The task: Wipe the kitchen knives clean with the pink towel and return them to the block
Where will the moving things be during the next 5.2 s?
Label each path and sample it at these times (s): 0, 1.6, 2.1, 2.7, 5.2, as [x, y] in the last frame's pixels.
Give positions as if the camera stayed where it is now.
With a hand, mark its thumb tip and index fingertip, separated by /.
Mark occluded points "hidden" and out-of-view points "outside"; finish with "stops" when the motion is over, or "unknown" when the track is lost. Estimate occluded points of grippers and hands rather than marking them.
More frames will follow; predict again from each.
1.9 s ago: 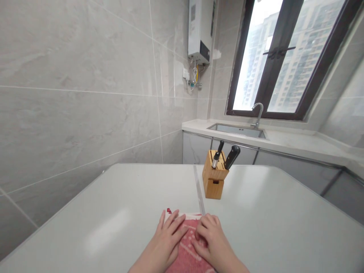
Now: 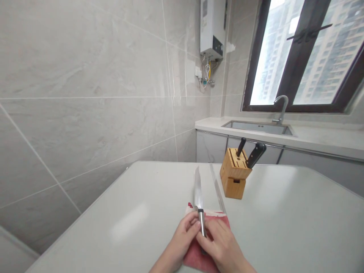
pink patterned towel: [206, 239] [210, 244] [215, 228] [214, 234] [225, 221]
knife with silver and black handle: [200, 203] [194, 197] [211, 205] [223, 213] [204, 204]
left hand: [202, 222]/[207, 215] [193, 216]/[194, 211] [204, 226]/[206, 229] [207, 236]/[211, 236] [196, 222]/[196, 223]
right hand: [202, 236]/[196, 232] [216, 224]/[214, 221] [232, 209]/[218, 208] [214, 223]/[213, 223] [234, 208]/[235, 208]

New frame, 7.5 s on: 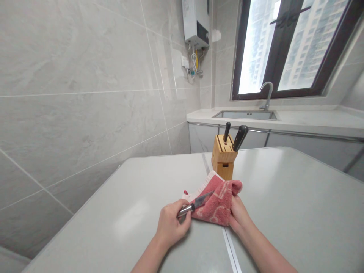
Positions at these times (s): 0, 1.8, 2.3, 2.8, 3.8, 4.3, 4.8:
pink patterned towel: [215, 201] hidden [204, 216] stops
knife with silver and black handle: [197, 204] [211, 192] [217, 193] [214, 193] [202, 189] [218, 197] [218, 195]
left hand: [188, 212]/[192, 210] [197, 214]/[201, 204] [197, 216]/[201, 212] [196, 213]/[200, 212] [191, 210]/[193, 216] [198, 218]/[202, 216] [197, 215]/[200, 215]

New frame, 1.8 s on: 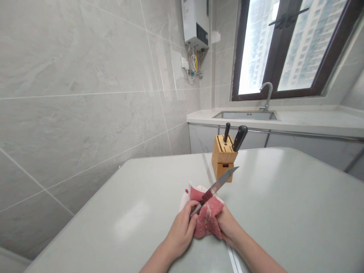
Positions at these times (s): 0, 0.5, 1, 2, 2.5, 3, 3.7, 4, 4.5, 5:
knife with silver and black handle: [211, 193] [217, 193] [215, 193] [203, 190] [219, 198] [218, 196] [200, 185] stops
left hand: [197, 215]/[202, 205] [197, 217]/[201, 213] [197, 214]/[200, 213] [191, 210]/[193, 216] [199, 218]/[202, 216] [197, 216]/[201, 216] [189, 208]/[193, 206] stops

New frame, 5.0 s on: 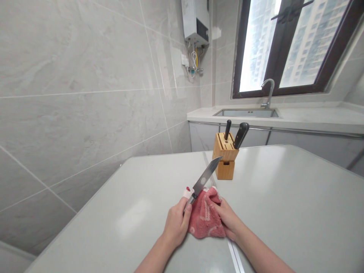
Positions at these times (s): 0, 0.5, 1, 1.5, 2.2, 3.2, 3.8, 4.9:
knife with silver and black handle: [201, 183] [203, 185] [218, 192] [219, 189] [203, 183] [219, 184] [214, 185] [203, 185]
left hand: [191, 205]/[194, 205] [193, 208]/[195, 209] [197, 214]/[200, 215] [197, 214]/[197, 216] [193, 206]/[194, 210] [195, 211]/[194, 216] [203, 220]/[197, 223] [204, 228]/[198, 228]
right hand: [205, 198]/[203, 197] [205, 200]/[202, 197] [205, 201]/[205, 199] [208, 196]/[206, 196] [207, 196]/[203, 194] [208, 194]/[206, 189] [207, 199]/[204, 193] [202, 204]/[199, 202]

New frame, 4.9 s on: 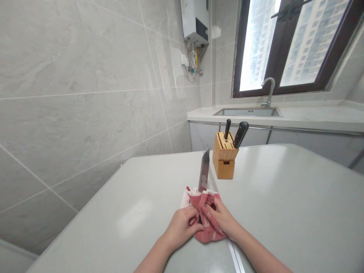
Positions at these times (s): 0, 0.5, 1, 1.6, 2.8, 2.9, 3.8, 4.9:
left hand: [204, 227]/[198, 227] [202, 219]/[196, 223] [202, 218]/[200, 217] [202, 219]/[201, 217] [201, 218]/[201, 218] [201, 218]/[201, 218] [202, 219]/[196, 224] [204, 223]/[198, 223]
right hand: [202, 203]/[199, 201] [207, 197]/[202, 198] [200, 212]/[198, 201] [200, 208]/[197, 199] [200, 209]/[198, 201] [200, 210]/[198, 202] [205, 199]/[201, 197] [203, 207]/[202, 192]

